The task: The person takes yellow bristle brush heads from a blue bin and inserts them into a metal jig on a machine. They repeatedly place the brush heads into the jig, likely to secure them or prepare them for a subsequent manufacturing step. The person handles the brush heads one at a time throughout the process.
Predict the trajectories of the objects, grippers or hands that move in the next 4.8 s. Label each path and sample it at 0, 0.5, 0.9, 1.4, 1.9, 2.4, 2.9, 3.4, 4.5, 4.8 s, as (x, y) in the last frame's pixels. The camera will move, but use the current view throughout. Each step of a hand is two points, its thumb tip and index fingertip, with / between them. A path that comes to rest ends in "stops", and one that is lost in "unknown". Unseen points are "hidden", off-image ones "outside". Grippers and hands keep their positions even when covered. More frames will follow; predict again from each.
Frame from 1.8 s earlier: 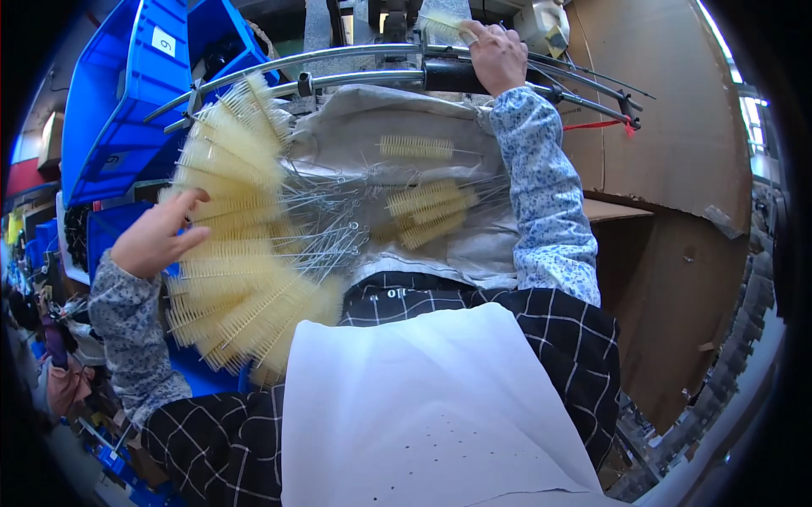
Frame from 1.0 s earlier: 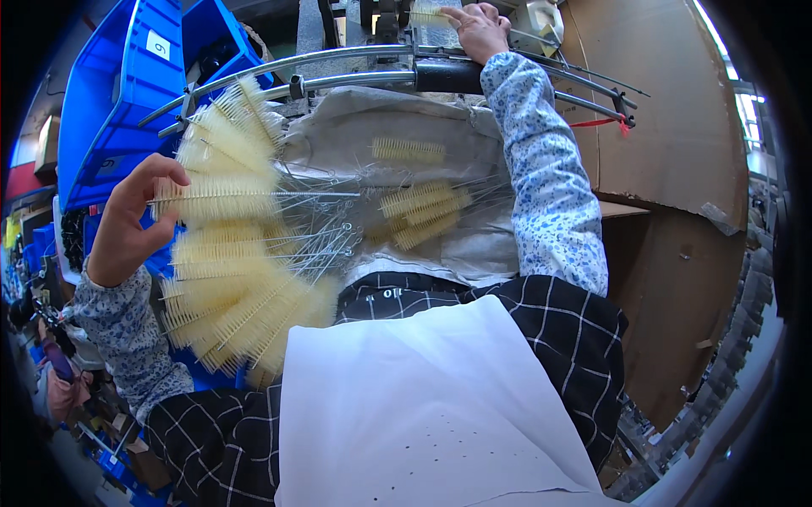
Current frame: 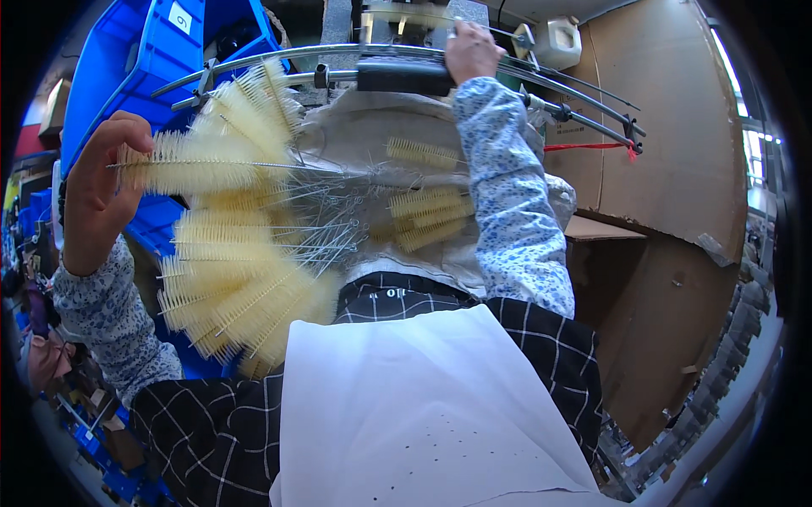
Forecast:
sliding metal jig with black grip: (405, 75) (437, 77) (487, 84) stops
yellow bristle brush: (406, 15) (439, 16) (484, 25) (466, 80) (435, 172) stops
yellow bristle brush: (197, 164) (211, 157) (251, 133) (344, 139) (473, 25) (467, 24) (466, 21) (461, 21) (455, 21) (465, 23)
left hand: (133, 188)/(144, 145) (137, 170)/(151, 130) (165, 141)/(180, 101) (303, 142)/(329, 96) (208, 151)/(224, 117) (212, 159)/(230, 132) (209, 158)/(226, 123) (208, 165)/(228, 118) (386, 120)/(441, 75) (350, 132)/(391, 88)
right hand: (455, 37)/(458, 25) (485, 43)/(486, 28) (547, 46)/(540, 38) (407, 143)/(383, 126) (498, 40)/(489, 26) (493, 40)/(486, 26) (490, 29)/(479, 21) (484, 28)/(477, 18) (479, 28)/(467, 18) (492, 33)/(483, 16)

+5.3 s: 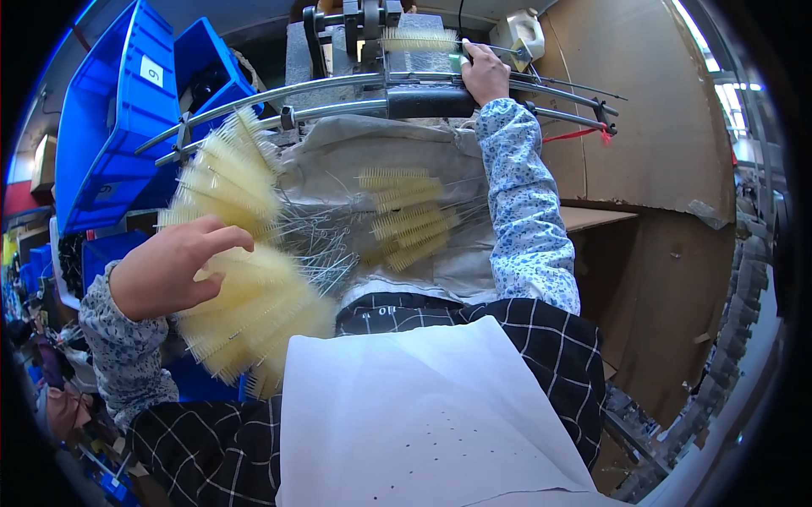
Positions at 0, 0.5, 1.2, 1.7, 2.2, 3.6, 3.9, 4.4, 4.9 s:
sliding metal jig with black grip: (430, 101) (362, 100) (447, 101) (447, 104) (447, 104) (447, 104) (451, 100) (415, 99) (343, 107)
yellow bristle brush: (419, 41) (361, 42) (450, 43) hidden hidden hidden hidden hidden hidden
yellow bristle brush: (241, 264) (194, 251) (178, 227) (257, 243) (346, 259) (426, 39) (440, 40) (410, 37) (342, 42)
yellow bristle brush: hidden hidden hidden hidden hidden (246, 286) (246, 286) (199, 327) (248, 303)
left hand: (222, 275)/(243, 248) (128, 263)/(121, 233) (100, 260)/(85, 211) (202, 259)/(203, 201) (286, 283)/(295, 258) (223, 330)/(242, 287) (224, 338)/(248, 303) (147, 375)/(121, 350) (194, 349)/(169, 325)
right hand: (466, 60)/(467, 40) (408, 56)/(408, 40) (492, 46)/(493, 36) (530, 65)/(521, 57) (424, 254)/(385, 231) (448, 44)/(442, 33) (481, 58)/(489, 42) (454, 56)/(456, 39) (391, 53)/(393, 43)

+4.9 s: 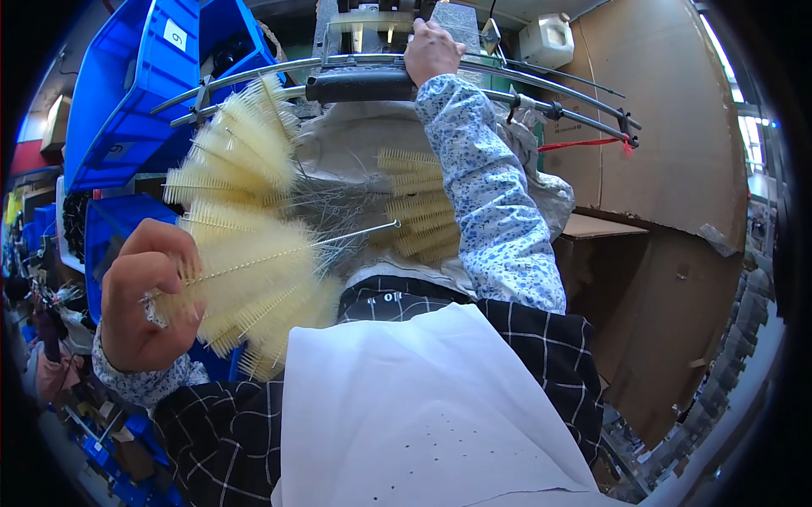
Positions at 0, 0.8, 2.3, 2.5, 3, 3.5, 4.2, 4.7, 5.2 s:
sliding metal jig with black grip: (362, 86) (455, 89) (455, 89) (455, 89) (455, 89) (455, 89) (455, 89) (458, 87) (370, 85)
yellow bristle brush: (368, 23) (509, 56) hidden hidden hidden hidden hidden hidden hidden
yellow bristle brush: (247, 266) (288, 265) (445, 30) (445, 30) (444, 32) (446, 32) (446, 25) (456, 26) (375, 20)
yellow bristle brush: hidden hidden (257, 292) (256, 290) (256, 288) (255, 285) (259, 287) (241, 280) (239, 283)
left hand: (190, 306)/(169, 280) (242, 296)/(241, 282) (231, 328)/(236, 294) (232, 326)/(237, 293) unknown
right hand: (416, 38)/(420, 28) (554, 79)/(546, 67) (466, 41)/(457, 30) (465, 39)/(456, 26) (462, 40)/(454, 27) (462, 40)/(457, 26) (461, 31)/(451, 22) (495, 49)/(502, 34) (424, 39)/(424, 28)

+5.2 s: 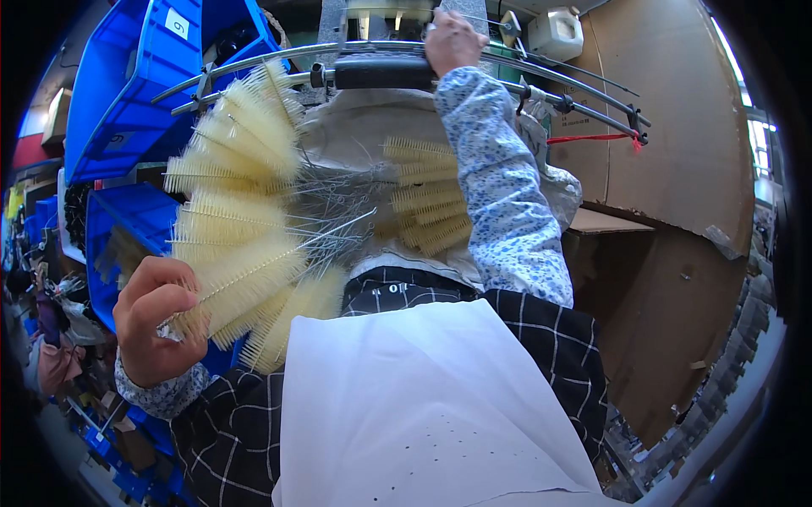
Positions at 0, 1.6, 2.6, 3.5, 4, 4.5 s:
sliding metal jig with black grip: (383, 72) (472, 78) (472, 78) (472, 78) (482, 80) (409, 71)
yellow bristle brush: (244, 276) (463, 26) (465, 22) (456, 16) (478, 19) (409, 9)
yellow bristle brush: hidden (233, 223) (214, 232) (223, 245) (218, 247) (209, 253)
left hand: (203, 316)/(188, 293) (198, 231)/(190, 176) (166, 267)/(153, 237) (174, 279)/(161, 249) (169, 284)/(152, 258) (163, 290)/(139, 269)
right hand: (438, 28)/(438, 17) (491, 46)/(478, 24) (488, 30)/(484, 25) (482, 23)/(475, 17) (519, 43)/(528, 28) (455, 29)/(460, 15)

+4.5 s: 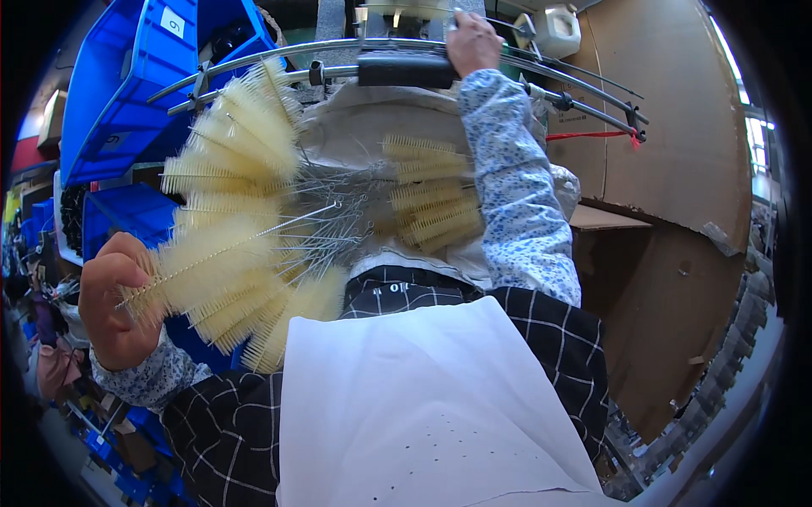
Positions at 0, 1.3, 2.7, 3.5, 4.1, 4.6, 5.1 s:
sliding metal jig with black grip: (406, 68) (482, 79) (482, 79) (485, 76) (392, 67) (459, 71) (477, 77)
yellow bristle brush: (209, 257) (319, 205) (458, 20) (474, 16) (389, 2) (455, 13) (506, 36)
yellow bristle brush: hidden hidden (204, 249) (212, 236) (207, 243) (199, 236) (230, 201)
left hand: (161, 298)/(136, 276) (233, 231)/(235, 198) (136, 279)/(115, 247) (138, 269)/(117, 234) (130, 278)/(106, 244) (123, 270)/(99, 239) (148, 203)/(155, 149)
right hand: (453, 27)/(458, 13) (521, 138)/(499, 116) (477, 28)/(475, 26) (517, 39)/(524, 23) (437, 22)/(440, 8) (498, 34)/(501, 22) (562, 66)/(555, 60)

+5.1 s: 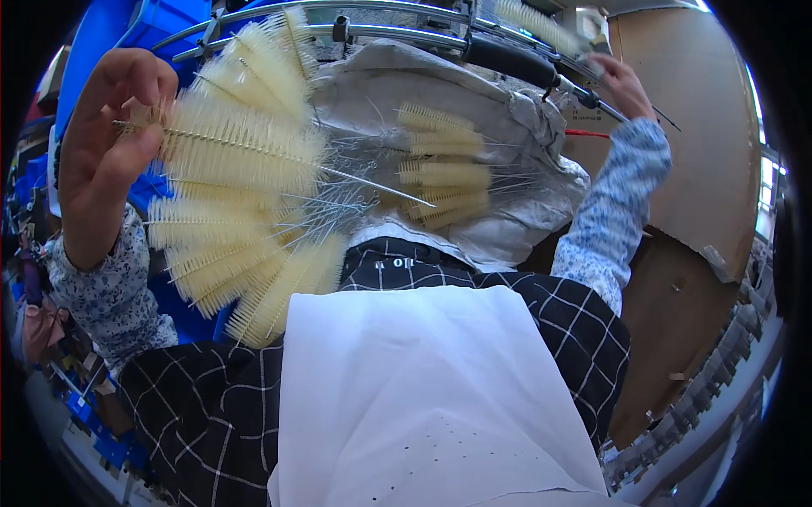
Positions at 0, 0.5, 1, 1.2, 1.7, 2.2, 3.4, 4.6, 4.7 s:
sliding metal jig with black grip: (510, 60) (510, 60) (510, 60) (510, 60) (510, 60) (495, 52) (514, 62) (496, 58) (496, 58)
yellow bristle brush: (235, 146) (328, 113) (496, 2) outside outside outside (525, 6) hidden hidden
yellow bristle brush: hidden hidden (222, 225) (187, 228) (202, 207) (181, 206) (238, 136) (495, 2) (495, 2)
left hand: (142, 142)/(158, 82) (237, 195)/(263, 111) (165, 248)/(171, 214) (131, 246)/(125, 226) (138, 234)/(126, 208) (121, 246)/(99, 212) (147, 168)/(145, 102) (191, 196)/(204, 158) (189, 193)/(201, 157)
right hand: (593, 65)/(586, 58) (387, 132)/(362, 106) (518, 16)/(511, 6) (516, 15)/(510, 6) (513, 8)/outside (534, 23)/(542, 11) (568, 28)/(569, 21) (514, 16)/(511, 2) (512, 16)/(511, 1)

